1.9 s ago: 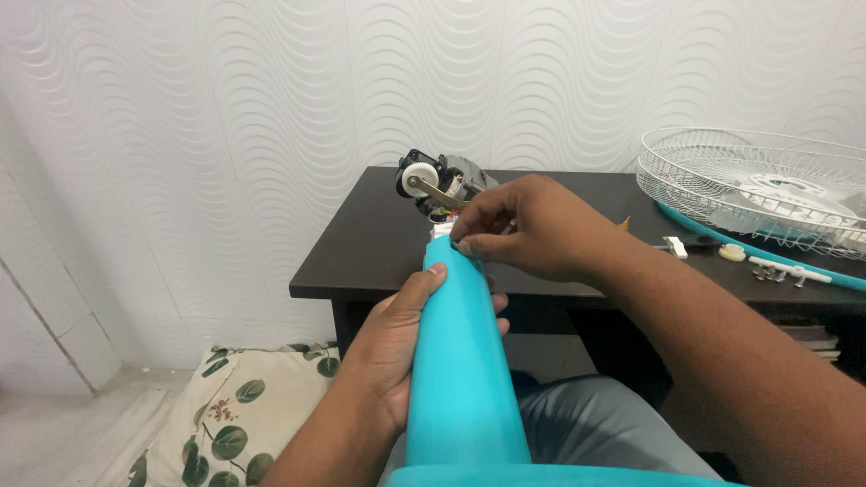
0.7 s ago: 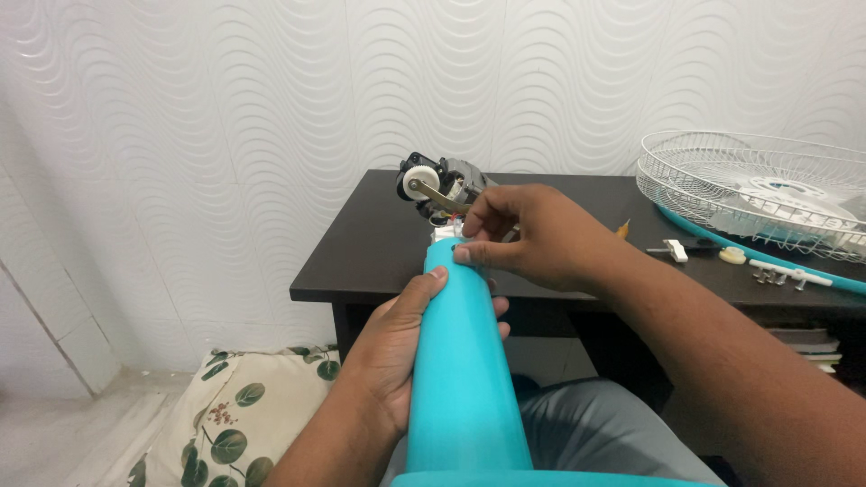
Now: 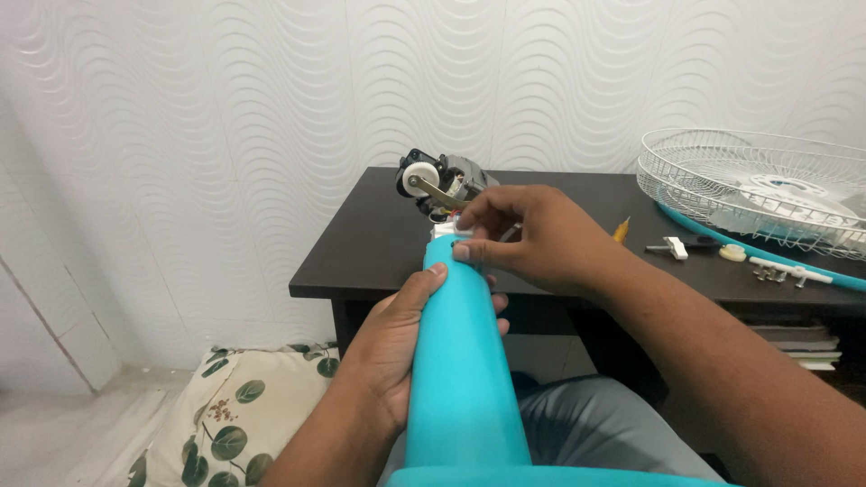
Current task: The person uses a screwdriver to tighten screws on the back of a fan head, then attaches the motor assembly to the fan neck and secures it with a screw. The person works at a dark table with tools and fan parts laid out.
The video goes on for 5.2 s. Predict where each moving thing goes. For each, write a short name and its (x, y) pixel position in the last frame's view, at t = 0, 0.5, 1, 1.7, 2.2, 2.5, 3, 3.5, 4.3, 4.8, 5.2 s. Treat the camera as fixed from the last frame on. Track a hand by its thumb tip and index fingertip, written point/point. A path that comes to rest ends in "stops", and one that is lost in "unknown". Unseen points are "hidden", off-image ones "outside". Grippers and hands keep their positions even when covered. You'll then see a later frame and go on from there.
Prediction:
turquoise fan stand with motor: (461, 365) (461, 365) (461, 364) (461, 364) (461, 360) (458, 361) (460, 347) stops
left hand: (443, 265)/(480, 282) (442, 266)/(476, 283) (442, 265)/(478, 282) (443, 266)/(477, 283) (444, 266)/(476, 281) (450, 262)/(482, 279) (449, 256)/(476, 275) (450, 251)/(472, 260) (449, 256)/(474, 272) stops
right hand: (462, 252)/(466, 234) (470, 257)/(471, 244) (471, 255)/(467, 240) (467, 258)/(464, 246) (469, 255)/(464, 243) (472, 248)/(470, 245) (469, 249)/(462, 243) (465, 251)/(455, 243) (463, 248)/(460, 242) (459, 240)/(467, 238) (457, 229)/(467, 231)

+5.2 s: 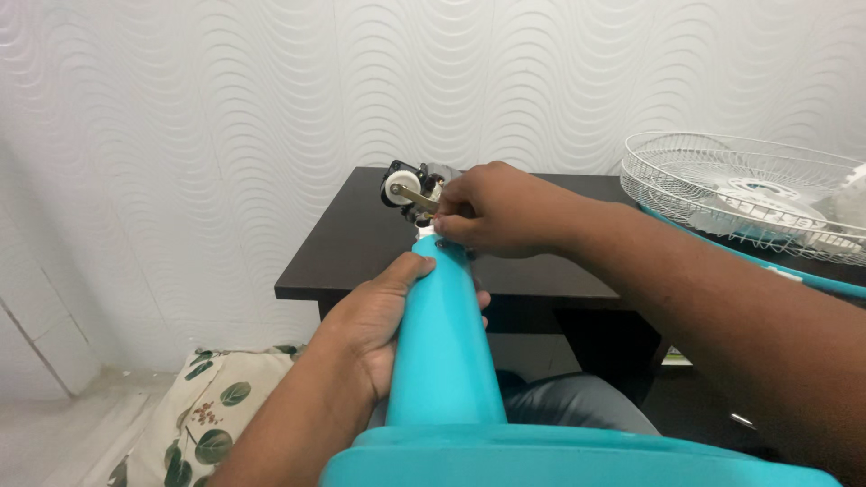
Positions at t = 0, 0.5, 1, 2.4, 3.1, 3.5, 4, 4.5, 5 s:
right hand: (439, 233)/(449, 235) (446, 247)/(443, 240) (448, 246)/(458, 244) (447, 248)/(448, 243) (460, 259)/(431, 245) (456, 264)/(438, 247) (453, 262)/(444, 247) (462, 261)/(460, 252) (461, 261)/(445, 247)

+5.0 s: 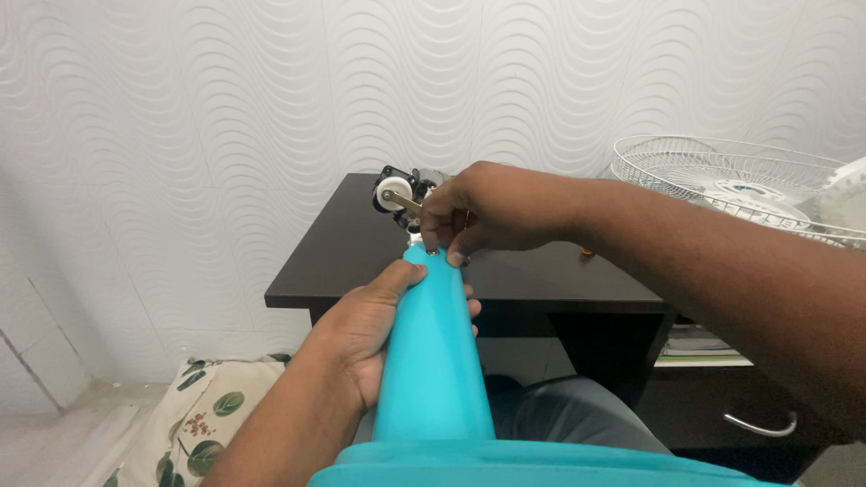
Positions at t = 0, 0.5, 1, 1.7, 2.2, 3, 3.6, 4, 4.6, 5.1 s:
turquoise fan stand with motor: (433, 360) (433, 361) (432, 359) (431, 361) (426, 362) (365, 324) (326, 348) (292, 279) (325, 285) (332, 266)
small metal nut: (433, 252) (431, 252) (432, 252) (431, 252) (432, 252) (469, 188) hidden hidden hidden hidden
left hand: (426, 259)/(455, 277) (428, 261)/(457, 283) (425, 261)/(456, 283) (426, 262)/(455, 285) (439, 267)/(460, 287) (459, 221)/(426, 210) (449, 265)/(429, 218) (407, 266)/(410, 226) (411, 259)/(414, 258) (419, 256)/(372, 234)
right hand: (454, 264)/(438, 250) (453, 264)/(448, 253) (446, 266)/(433, 251) (451, 263)/(451, 254) (467, 240)/(471, 192) (585, 123)/(530, 195) (522, 204)/(495, 241) (519, 225)/(513, 278) (442, 232)/(439, 213) (454, 240)/(449, 220)

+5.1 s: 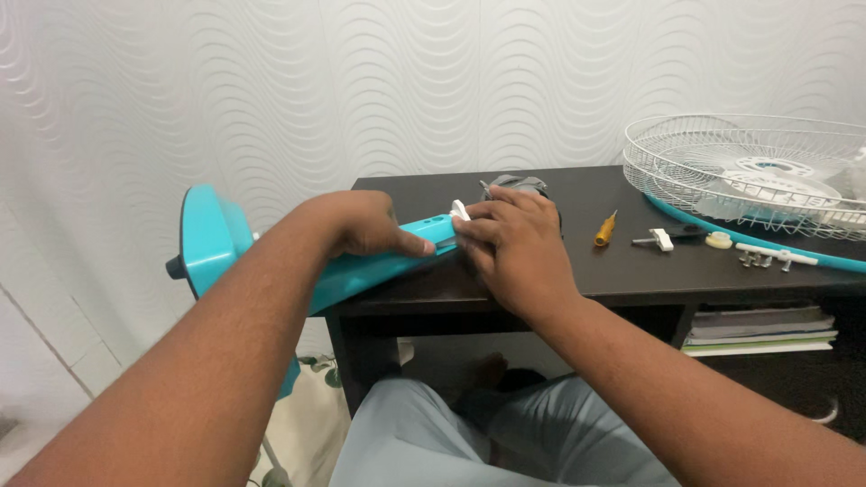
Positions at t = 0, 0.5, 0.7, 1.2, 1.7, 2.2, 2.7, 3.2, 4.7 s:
turquoise fan stand with motor: (345, 275) (345, 261) (343, 264) (346, 267) (352, 269) stops
yellow screwdriver: (605, 230) (605, 230) (605, 230) (605, 230) (605, 230) (589, 231) (596, 177) (501, 225) (481, 221)
metal pivot screw: (436, 219) (440, 231) (443, 233) stops
left hand: (429, 260)/(382, 239) (413, 274)/(401, 217) (418, 277)/(420, 221) (425, 282)/(405, 238) (431, 279)/(411, 225) (429, 278)/(425, 217) (427, 267)/(431, 231) (429, 268)/(436, 244) (431, 272)/(433, 233)
right hand: (463, 241)/(457, 222) (473, 254)/(467, 245) (479, 250)/(467, 239) (481, 248)/(472, 241) (590, 224)/(596, 197) (587, 245)/(602, 230) (619, 170)/(620, 184) (486, 232)/(496, 215) (490, 209)/(504, 213)

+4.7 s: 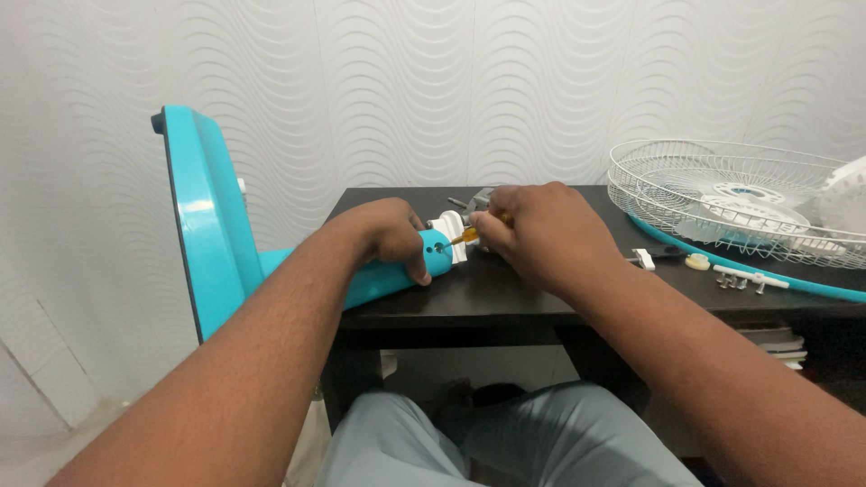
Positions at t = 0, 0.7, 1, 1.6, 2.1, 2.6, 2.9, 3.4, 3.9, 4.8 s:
turquoise fan stand with motor: (345, 281) (340, 279) (336, 273) (316, 265) (320, 255) (320, 255) (316, 258) (311, 257) stops
yellow screwdriver: (472, 234) (468, 239) (480, 242) (466, 258) (453, 255) (462, 263) (457, 266) (450, 256) (455, 259) (466, 271)
left hand: (419, 283)/(422, 244) (417, 282)/(423, 243) (421, 284)/(425, 242) (418, 283)/(422, 233) (409, 283)/(428, 230) stops
right hand: (481, 223)/(495, 226) (467, 225)/(486, 215) (483, 230)/(503, 236) (471, 249)/(490, 267) (458, 251)/(479, 253) (465, 266)/(484, 266) (464, 255)/(484, 266) (456, 250)/(477, 262) (466, 256)/(482, 268) (462, 278)/(482, 262)

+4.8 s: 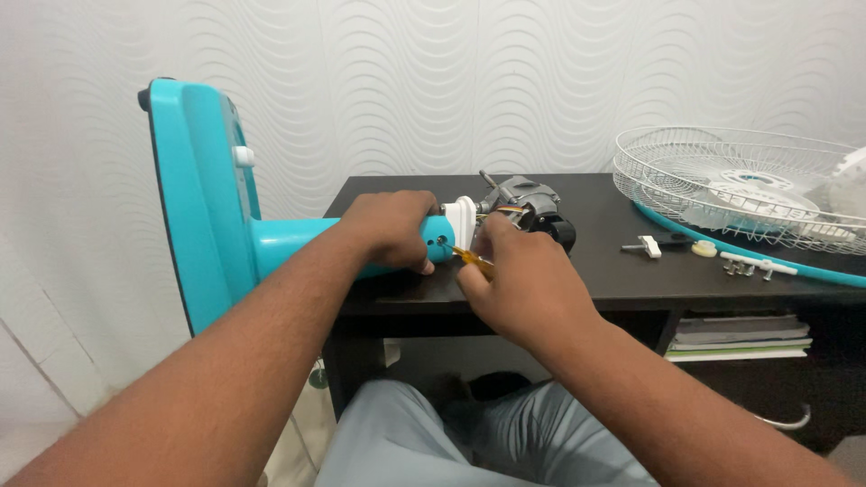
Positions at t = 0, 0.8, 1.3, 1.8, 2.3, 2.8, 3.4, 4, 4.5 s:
right hand: (467, 267)/(487, 251) (466, 263)/(481, 251) (469, 252)/(464, 268) (469, 258)/(480, 264) (471, 241)/(463, 257) (465, 258)/(480, 260) (474, 248)/(464, 263) (472, 266)/(478, 252) (468, 263)/(474, 252)

